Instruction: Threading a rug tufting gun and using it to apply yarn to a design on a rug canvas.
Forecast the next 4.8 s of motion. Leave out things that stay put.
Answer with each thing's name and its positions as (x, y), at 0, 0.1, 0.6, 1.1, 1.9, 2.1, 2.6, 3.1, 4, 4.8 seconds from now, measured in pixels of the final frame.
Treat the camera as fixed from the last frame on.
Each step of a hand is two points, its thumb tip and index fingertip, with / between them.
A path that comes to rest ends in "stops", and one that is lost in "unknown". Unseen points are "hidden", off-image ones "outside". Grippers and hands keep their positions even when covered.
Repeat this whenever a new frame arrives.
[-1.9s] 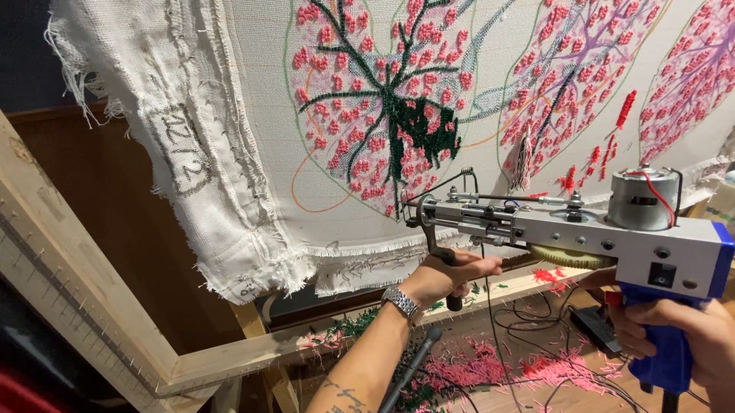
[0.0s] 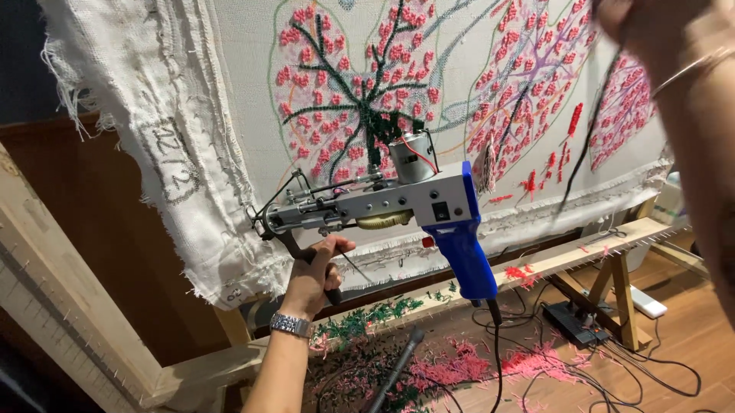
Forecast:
blue and silver tufting gun: (388, 204) (391, 208) (420, 222) (486, 211) (520, 243) (517, 260) (508, 271) (513, 288) (544, 331) (445, 381)
dark green yarn strand: (591, 126) (560, 69) (360, 275) (420, 264) (437, 300) (429, 303) (423, 315) (418, 352) (455, 255) (444, 243)
left hand: (328, 240)/(345, 244) (328, 242)/(346, 246) (345, 248)/(363, 254) (399, 236)/(412, 242) (431, 255)/(442, 265) (425, 266)/(434, 274) (415, 273)/(415, 281) (415, 282)/(410, 282) (442, 288)/(435, 297) (442, 268)/(439, 252)

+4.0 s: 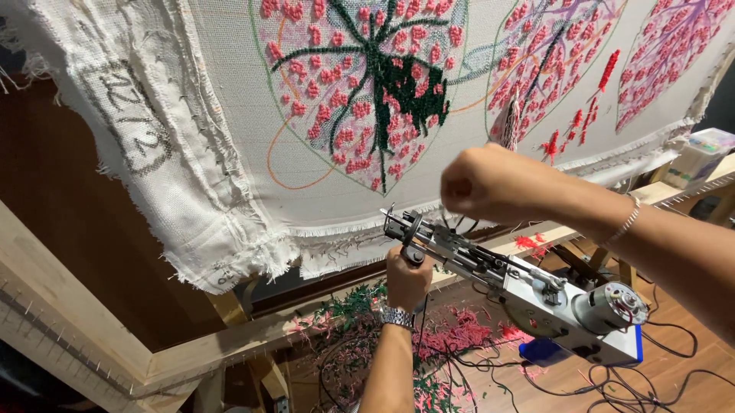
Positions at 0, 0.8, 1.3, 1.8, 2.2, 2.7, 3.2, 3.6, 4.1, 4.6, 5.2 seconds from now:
blue and silver tufting gun: (534, 296) (430, 348) (397, 342) (391, 321) (393, 316) (412, 324) (417, 331) (425, 332) stops
dark green yarn strand: (446, 218) (433, 204) (424, 236) (422, 228) (422, 224) (432, 235) (433, 240) (439, 246) stops
wire threader with yarn tassel: (510, 124) (510, 124) (510, 124) (518, 116) (513, 112) (430, 103) (427, 163) (425, 206) (423, 205) hidden hidden
left hand: (429, 253)/(421, 261) (429, 231)/(426, 214) (433, 220)/(445, 218) (429, 207)/(445, 209) (429, 203)/(445, 207) (439, 208)/(451, 210) (437, 230)/(448, 230) (404, 285)/(415, 282) (389, 327)/(401, 324) (380, 350)/(392, 345) (397, 267)/(408, 262)
right hand: (446, 203)/(450, 201) (440, 180)/(437, 185) (453, 192)/(447, 198) (527, 44)/(535, 42) (541, 20)/(539, 24) (451, 141)/(440, 136) (414, 192)/(404, 184) (409, 193)/(402, 186) (413, 194)/(403, 186) (410, 201)/(399, 190) (417, 213)/(386, 210)

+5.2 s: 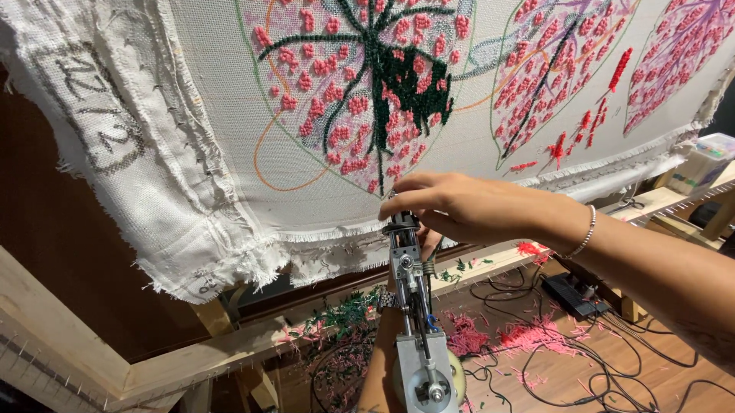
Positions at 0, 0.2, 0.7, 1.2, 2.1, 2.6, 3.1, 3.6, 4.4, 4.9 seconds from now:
blue and silver tufting gun: (421, 340) (421, 339) (423, 341) (405, 342) (414, 339) (424, 346) (428, 346) (432, 346) (432, 361) (423, 361)
dark green yarn strand: (433, 252) (434, 251) (436, 247) (417, 244) (428, 243) (427, 252) (428, 253) (429, 256) (432, 262) (440, 226)
left hand: (393, 270)/(405, 265) (401, 230)/(414, 226) (424, 226)/(436, 223) (422, 226)/(430, 226) (430, 228)/(429, 214) (433, 235)/(423, 222) (431, 238)/(428, 225) (415, 270)/(420, 258) (437, 229)/(455, 219) (464, 237)/(473, 231)
right hand: (418, 216)/(385, 213) (418, 215)/(395, 217) (414, 213)/(399, 206) (433, 214)/(419, 198) (437, 262)/(419, 231) (421, 217)/(427, 206) (419, 216)/(423, 208) (410, 225)/(412, 214) (410, 219)/(401, 189) (437, 215)/(423, 215)

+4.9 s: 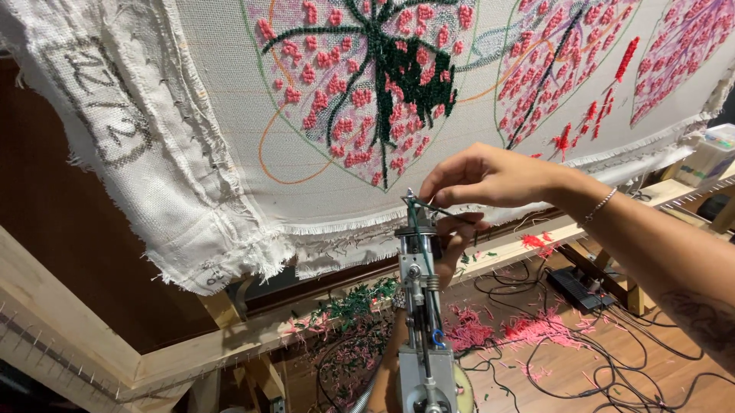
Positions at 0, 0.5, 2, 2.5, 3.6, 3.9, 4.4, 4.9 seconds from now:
blue and silver tufting gun: (425, 350) (401, 343) (397, 343) (404, 348) (489, 305) (489, 300) (495, 290) (495, 291)
dark green yarn strand: (442, 215) (448, 185) (388, 234) (394, 240) (432, 193) (435, 189) (442, 185) (434, 185)
wire threader with yarn tassel: hidden (576, 232) (515, 215) (485, 221) hidden hidden (484, 215) (484, 215)
left hand: (468, 226)/(477, 220) (440, 219)/(449, 206) (419, 225)/(425, 226) (425, 227)/(420, 229) (387, 215)/(379, 214) (385, 213)/(380, 217) (380, 210)/(379, 216) (387, 212)/(382, 222)
right hand: (439, 204)/(425, 203) (521, 179)/(522, 178) (548, 139)/(552, 134) (513, 155)/(523, 148) (490, 233)/(469, 230) (476, 229)/(469, 235) (547, 266)/(551, 263) (472, 225)/(456, 220)

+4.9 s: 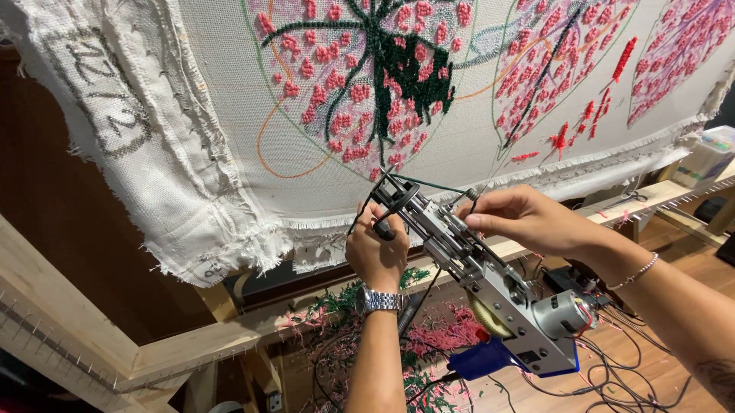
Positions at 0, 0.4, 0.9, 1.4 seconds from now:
right hand: (474, 226)/(457, 221) (510, 262)/(510, 257) (478, 225)/(459, 214) (479, 228)/(470, 234)

